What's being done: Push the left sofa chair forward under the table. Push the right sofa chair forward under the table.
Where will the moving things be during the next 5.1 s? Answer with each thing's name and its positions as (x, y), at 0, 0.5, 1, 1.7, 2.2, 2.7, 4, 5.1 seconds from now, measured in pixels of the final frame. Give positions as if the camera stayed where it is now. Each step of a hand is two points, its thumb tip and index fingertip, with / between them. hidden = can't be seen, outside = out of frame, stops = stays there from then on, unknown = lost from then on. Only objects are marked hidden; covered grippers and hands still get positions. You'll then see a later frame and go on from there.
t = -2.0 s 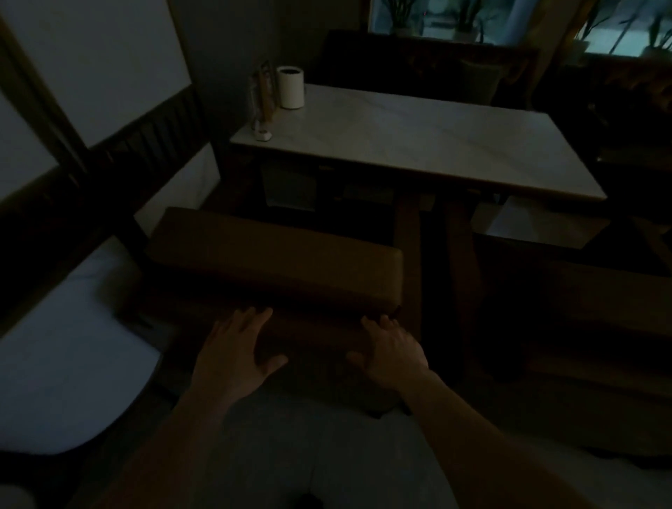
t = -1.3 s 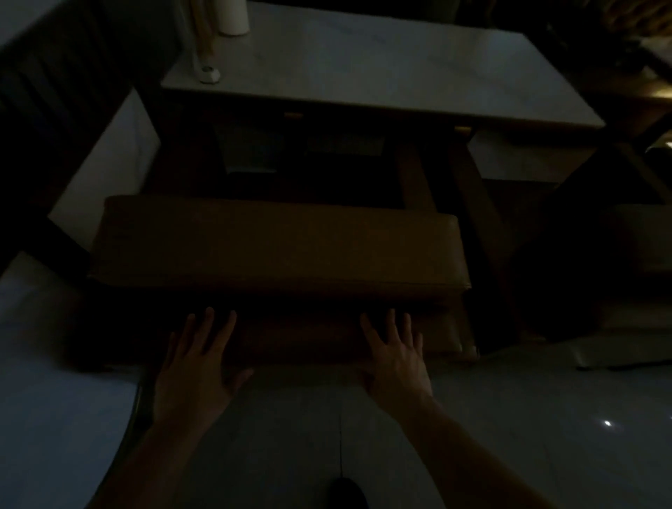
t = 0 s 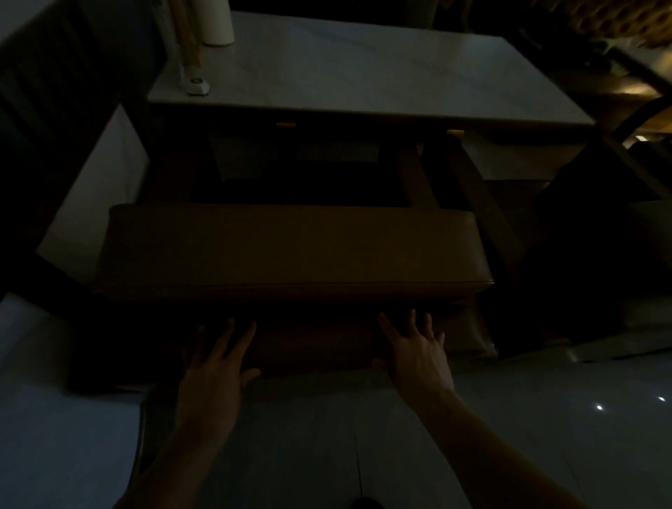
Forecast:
brown leather sofa chair: (625, 262) (625, 262) (625, 262) (625, 262) (625, 262) (625, 262) (625, 262) outside
left hand: (255, 380)/(251, 329) (254, 373)/(249, 324) (256, 365)/(251, 317) (256, 363)/(251, 314) (254, 359)/(250, 312) (301, 347)/(282, 308) outside outside
right hand: (373, 355)/(384, 307) (374, 352)/(382, 305) (373, 348)/(382, 301) (373, 350)/(382, 301) (381, 355)/(383, 300) (411, 377)/(421, 321) outside outside

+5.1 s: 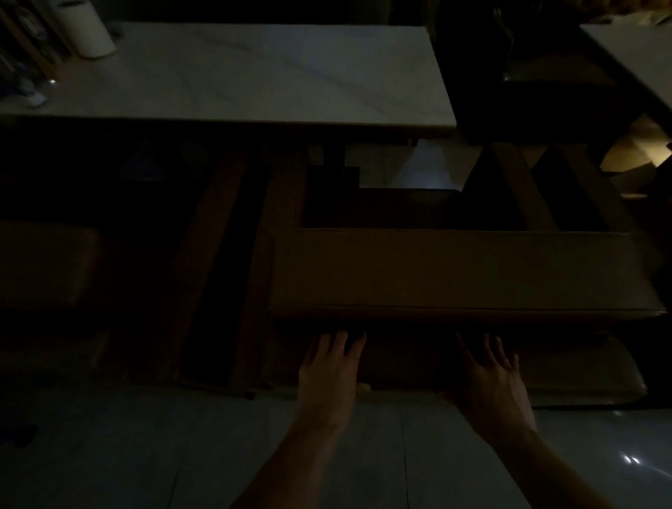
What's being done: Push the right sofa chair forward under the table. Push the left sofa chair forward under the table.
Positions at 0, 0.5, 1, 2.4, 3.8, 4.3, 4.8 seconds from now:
brown leather sofa chair: (462, 278) (445, 287) (447, 288) (452, 278) (369, 282) stops
left hand: (372, 386)/(363, 333) (350, 410)/(342, 353) (356, 403)/(344, 352) (346, 391)/(344, 343) outside outside outside
right hand: (437, 384)/(460, 326) (418, 391)/(443, 336) (424, 395)/(445, 339) (428, 398)/(449, 342) outside outside outside

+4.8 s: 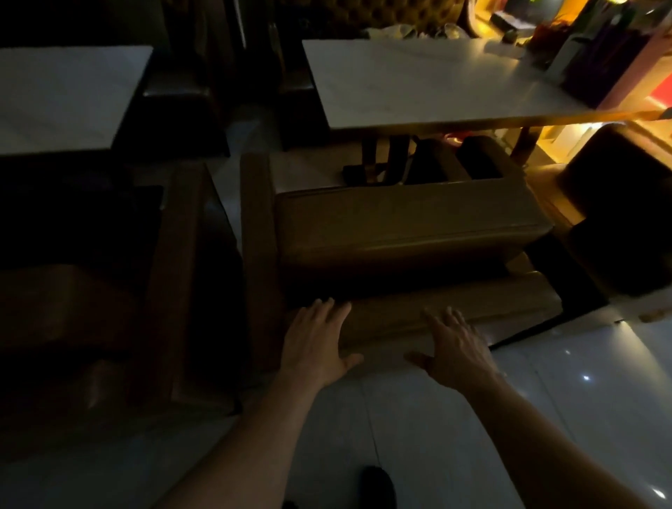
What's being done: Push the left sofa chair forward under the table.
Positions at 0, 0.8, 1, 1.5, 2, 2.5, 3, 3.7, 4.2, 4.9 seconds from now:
brown leather sofa chair: (410, 231) (417, 226) (418, 225) (405, 238) (402, 249) (399, 251) (393, 242) (381, 240) (391, 244) (391, 246)
left hand: (366, 353)/(348, 296) (390, 337)/(371, 286) (387, 335)/(370, 288) (360, 354)/(345, 303) (365, 377)/(348, 322) (356, 370)/(342, 316) (345, 356)/(331, 305) stops
right hand: (404, 349)/(427, 300) (434, 329)/(434, 273) (435, 331)/(431, 276) (408, 350)/(411, 297) (414, 367)/(417, 308) (409, 359)/(408, 299) (394, 352)/(397, 294) (397, 351)/(401, 297) (396, 355)/(399, 298) (393, 355)/(402, 297)

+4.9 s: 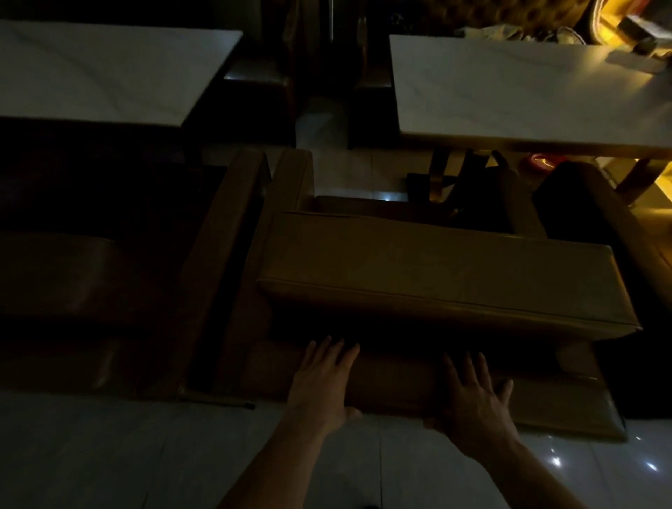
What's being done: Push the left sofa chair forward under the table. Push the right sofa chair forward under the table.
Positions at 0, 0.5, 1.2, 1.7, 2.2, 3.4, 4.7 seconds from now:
brown leather sofa chair: (443, 278) (468, 288) stops
brown leather sofa chair: (640, 241) (640, 241) (640, 241) (640, 241) (640, 241) outside outside
left hand: (362, 407)/(357, 337) (387, 396)/(358, 328) (616, 406)/(559, 260) outside outside outside outside
right hand: (421, 416)/(446, 347) (425, 398)/(445, 334) outside outside outside outside outside

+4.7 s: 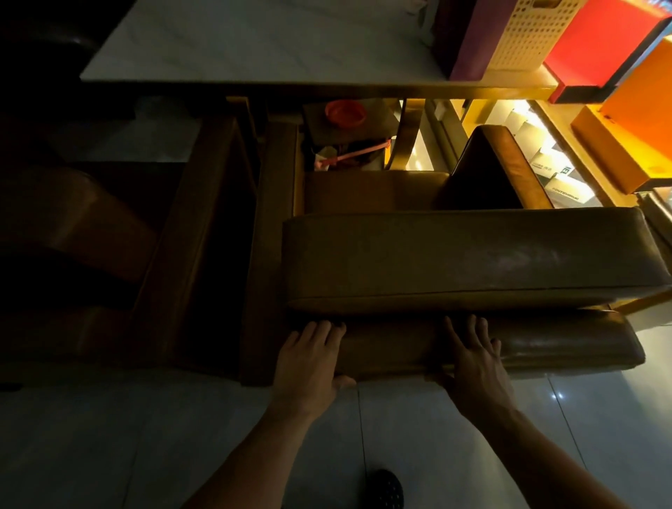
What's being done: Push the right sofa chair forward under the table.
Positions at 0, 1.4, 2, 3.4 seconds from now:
brown leather sofa chair: (472, 262) (454, 252) (450, 239) (446, 248)
left hand: (360, 369)/(344, 317) (341, 371)/(329, 317) (338, 337)/(324, 288) (328, 349)/(318, 300)
right hand: (427, 370)/(450, 313) (413, 359)/(435, 303) (402, 340)/(427, 288) (396, 351)/(422, 299)

